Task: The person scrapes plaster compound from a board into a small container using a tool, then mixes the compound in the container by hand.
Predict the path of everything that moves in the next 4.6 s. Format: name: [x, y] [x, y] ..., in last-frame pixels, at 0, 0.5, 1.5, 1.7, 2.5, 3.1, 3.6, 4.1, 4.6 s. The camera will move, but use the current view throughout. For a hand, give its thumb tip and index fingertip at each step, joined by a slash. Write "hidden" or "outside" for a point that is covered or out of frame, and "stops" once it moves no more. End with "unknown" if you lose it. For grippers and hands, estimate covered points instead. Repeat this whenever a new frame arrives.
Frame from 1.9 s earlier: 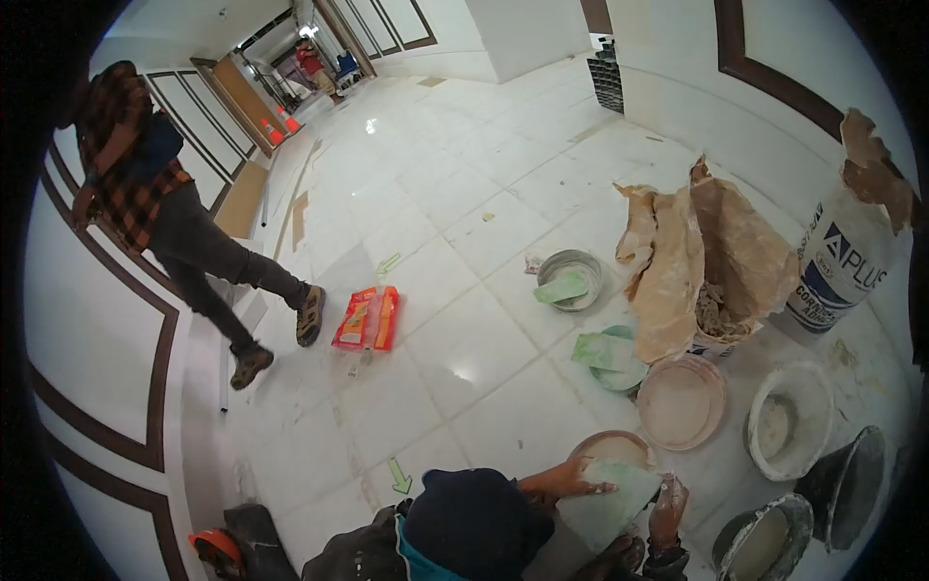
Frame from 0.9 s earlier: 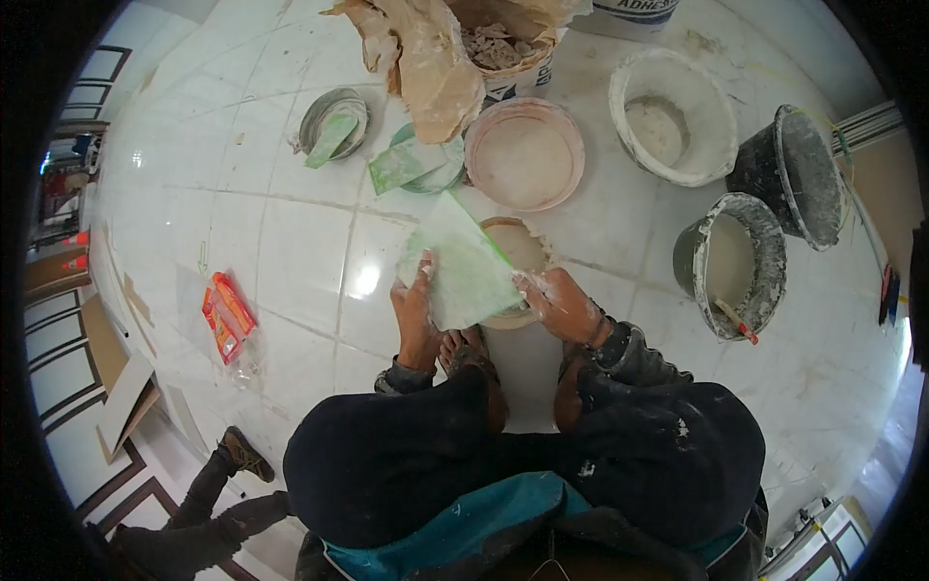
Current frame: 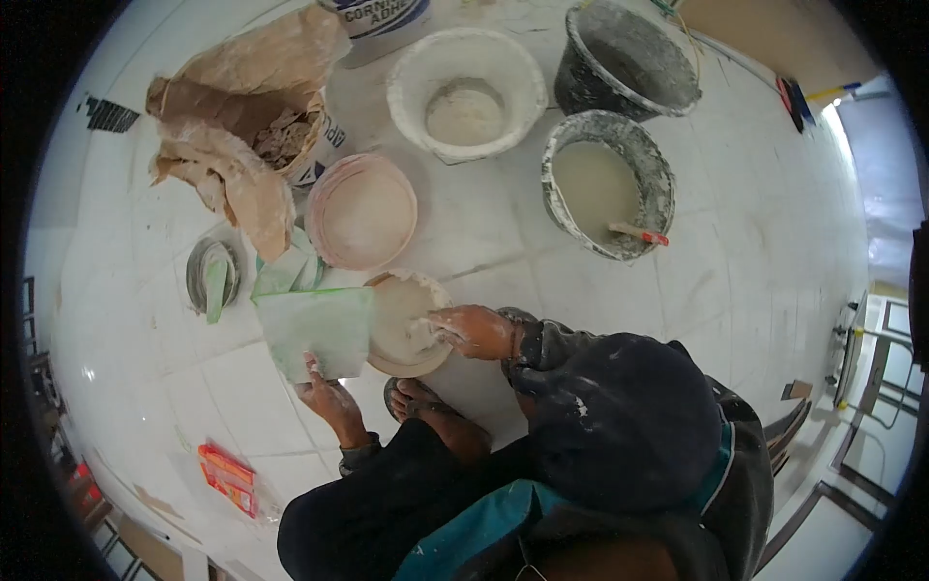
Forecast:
green plastic board: [315, 331] [334, 357] [359, 233] [425, 160] [573, 196] [494, 82] [583, 182] stops
plaster-coated putty knife: [427, 331] [432, 331] [468, 300] [474, 299] stops
red-handled brush: [642, 234] [642, 234] [642, 234] [642, 234] [642, 234] [639, 231] [614, 230] [600, 237] [600, 237]
left hand: [308, 360]/[298, 345] [306, 377]/[306, 359] [326, 234]/[321, 218] [416, 143]/[407, 131] [567, 212]/[612, 217] [486, 54]/[486, 66] [590, 157]/[583, 143] [405, 306]/[389, 284] [369, 373]/[358, 362]
right hand: [438, 338]/[423, 321] [450, 306]/[451, 276] [493, 276]/[496, 264] [505, 288]/[504, 274] [657, 241]/[676, 199] [677, 230]/[684, 227] [625, 238]/[628, 219] [525, 304]/[519, 266] [553, 309]/[556, 289]

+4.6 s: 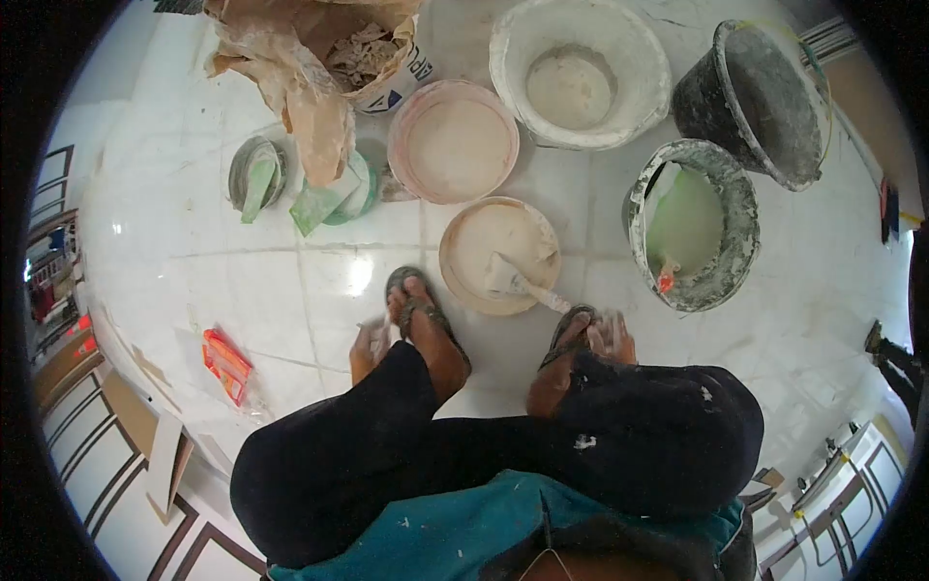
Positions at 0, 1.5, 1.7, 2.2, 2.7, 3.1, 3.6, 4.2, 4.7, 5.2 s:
tan shallow mixing bowl: [499, 256] [499, 256] [499, 256] [499, 256] [499, 256] [499, 256] [503, 260] [371, 252] [346, 253] [349, 248]
plaster-coated putty knife: [520, 283] [520, 283] [520, 283] [520, 283] [520, 283] [516, 281] [555, 269] [421, 212] [403, 196] [410, 207]
left hand: [390, 324]/[382, 308] [382, 370]/[378, 359] [382, 372]/[379, 361] [384, 375]/[381, 365] [361, 384]/[359, 377] [374, 285]/[371, 271] [458, 242]/[453, 216] [350, 237]/[356, 205] [308, 238]/[312, 226] [306, 234]/[312, 223]
right hand: [591, 322]/[602, 303] [580, 315]/[580, 302] [581, 315]/[581, 300] [588, 317]/[586, 305] [560, 298]/[566, 273] [532, 305]/[532, 274] [565, 298]/[572, 277] [451, 232]/[438, 210] [432, 211]/[415, 197] [421, 231]/[410, 219]

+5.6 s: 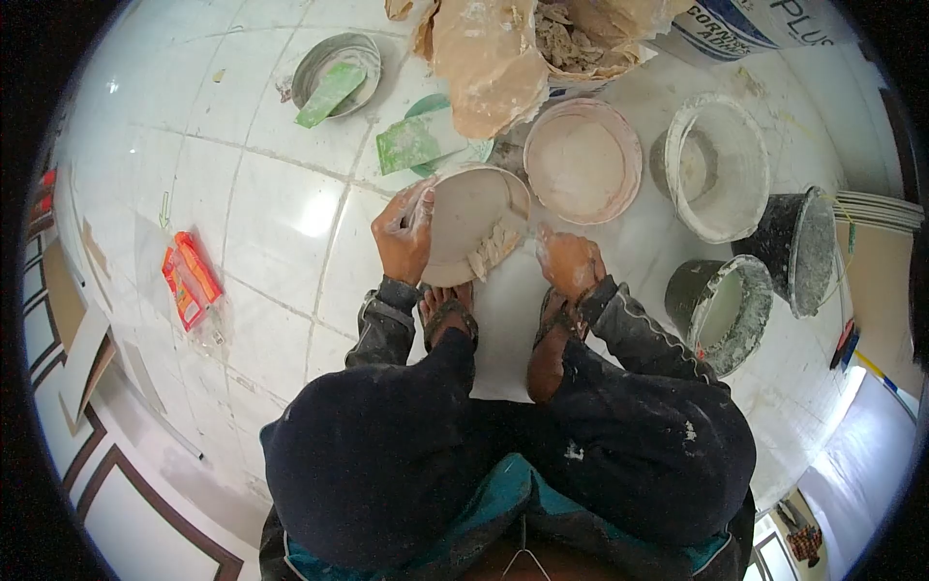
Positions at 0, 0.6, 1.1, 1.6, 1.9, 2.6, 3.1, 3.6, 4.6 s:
tan shallow mixing bowl: [473, 225] [476, 232] [458, 246] [458, 262] [494, 250] [500, 253] [486, 271] [497, 259] [492, 268]
plaster-coated putty knife: [531, 231] [535, 228] [528, 245] [521, 236] [552, 220] [560, 228] [546, 252] [558, 228] [551, 227]
left hand: [431, 193]/[430, 179] [431, 205]/[429, 192] [400, 245]/[399, 230] [466, 205]/[462, 198] [476, 210]/[473, 198] [467, 218]/[464, 205] [427, 239]/[433, 224] [501, 218]/[496, 203] [512, 222]/[510, 208]
right hand: [551, 250]/[549, 232] [547, 250]/[545, 229] [537, 265]/[532, 237] [542, 260]/[526, 228] [572, 246]/[567, 222] [564, 248]/[570, 239] [560, 282]/[548, 241] [575, 260]/[568, 228] [577, 257]/[560, 222]

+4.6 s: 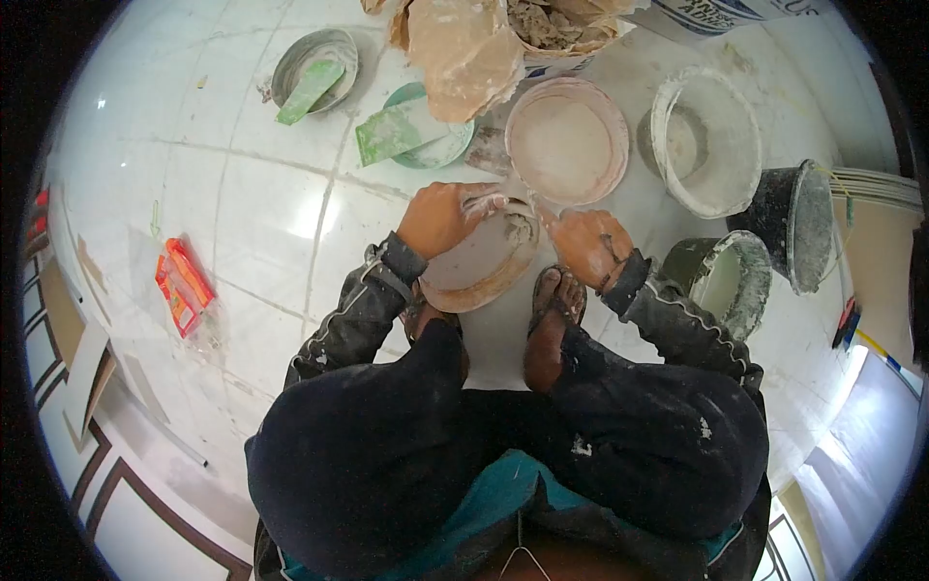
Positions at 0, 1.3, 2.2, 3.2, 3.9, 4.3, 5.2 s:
tan shallow mixing bowl: [478, 253] [462, 241] [489, 252] [499, 259] stops
plaster-coated putty knife: [536, 208] [521, 248] [518, 261] [500, 260] [512, 268] [513, 268] [515, 254]
left hand: [495, 204]/[492, 190] [414, 208]/[419, 199] [432, 245]/[426, 232] [448, 265]/[425, 260] [446, 261]/[426, 256] [451, 253]/[434, 259] [450, 260]/[433, 260]
right hand: [564, 237]/[544, 202] [538, 269]/[536, 246] [536, 278]/[537, 261] [521, 288]/[504, 265] [525, 295]/[507, 266] [529, 302]/[512, 270] [522, 281]/[509, 249]

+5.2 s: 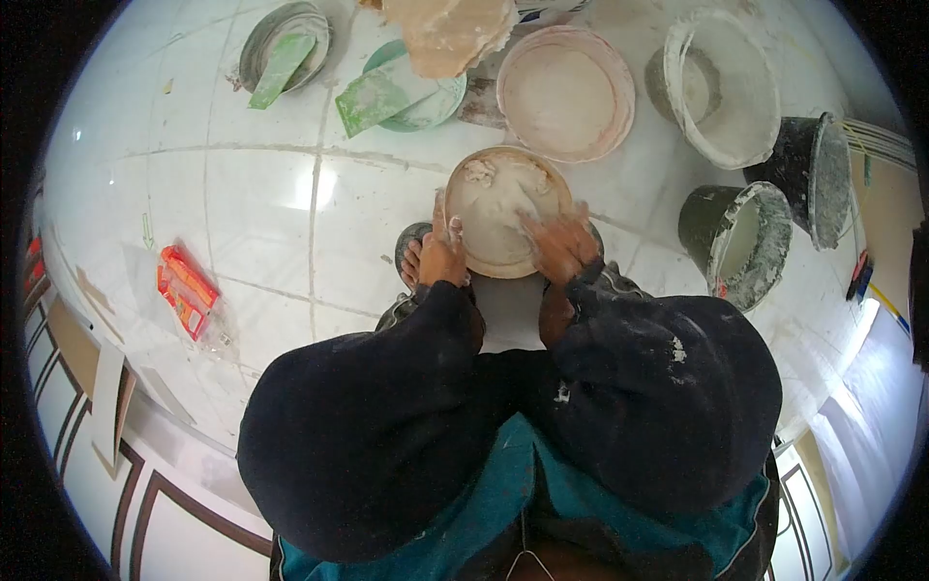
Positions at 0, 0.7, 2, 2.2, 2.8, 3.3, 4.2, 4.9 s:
plaster-coated putty knife: [524, 212] [511, 219] [514, 195] [505, 213] [504, 195] [507, 216] [481, 220] [514, 220]
left hand: [455, 223]/[437, 224] [451, 225]/[430, 222] [447, 222]/[432, 200] [453, 230]/[441, 198] [454, 236]/[442, 229] [453, 232]/[443, 191] [446, 216]/[438, 203] [463, 180]/[486, 148]
right hand: [534, 240]/[517, 207] [529, 243]/[508, 211] [518, 227]/[506, 194] [516, 243]/[496, 208] [513, 234]/[496, 197] [513, 230]/[492, 210] [520, 229]/[490, 215] [526, 243]/[504, 216]

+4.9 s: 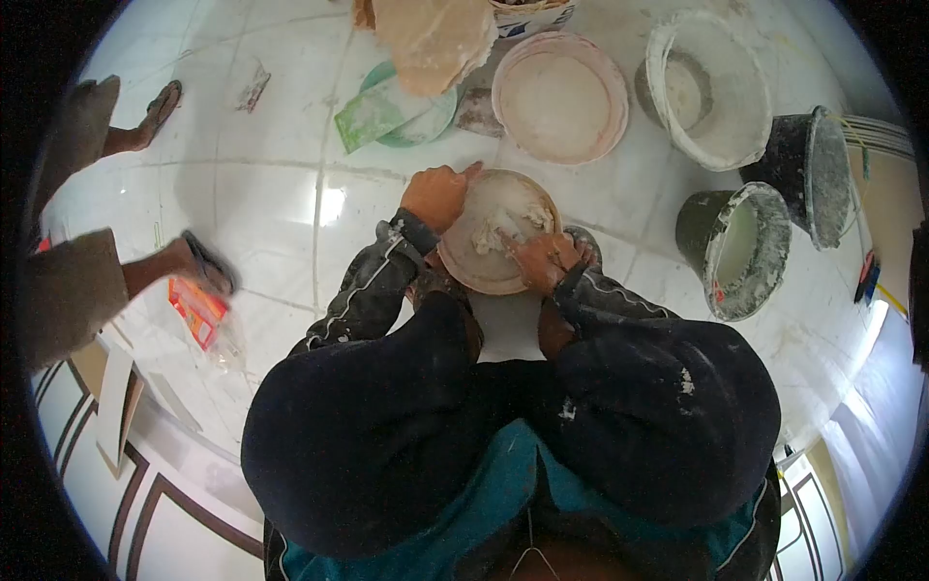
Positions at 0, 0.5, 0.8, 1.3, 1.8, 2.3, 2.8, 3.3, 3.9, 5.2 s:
tan shallow mixing bowl: [498, 231] [501, 221] [503, 215] [508, 206] [511, 207] [511, 208] [509, 208] [517, 199] stops
plaster-coated putty knife: [508, 231] [474, 217] [532, 215] [516, 216] [511, 225] [493, 202] [529, 236] [519, 215] [529, 214] [538, 198]
left hand: [457, 193]/[478, 161] [452, 192]/[460, 163] [446, 232]/[439, 201] [449, 215]/[449, 183] [450, 202]/[452, 171] [451, 198]/[453, 171] [454, 226]/[442, 200] [451, 198]/[454, 173] [453, 190]/[454, 171] [460, 211]/[450, 186]
right hand: [520, 254]/[498, 227] [488, 237]/[482, 222] [543, 245]/[527, 215] [530, 247]/[510, 217] [518, 243]/[501, 214] [503, 230]/[489, 199] [540, 256]/[527, 230] [540, 243]/[515, 212] [528, 243]/[516, 212] [542, 232]/[535, 210]

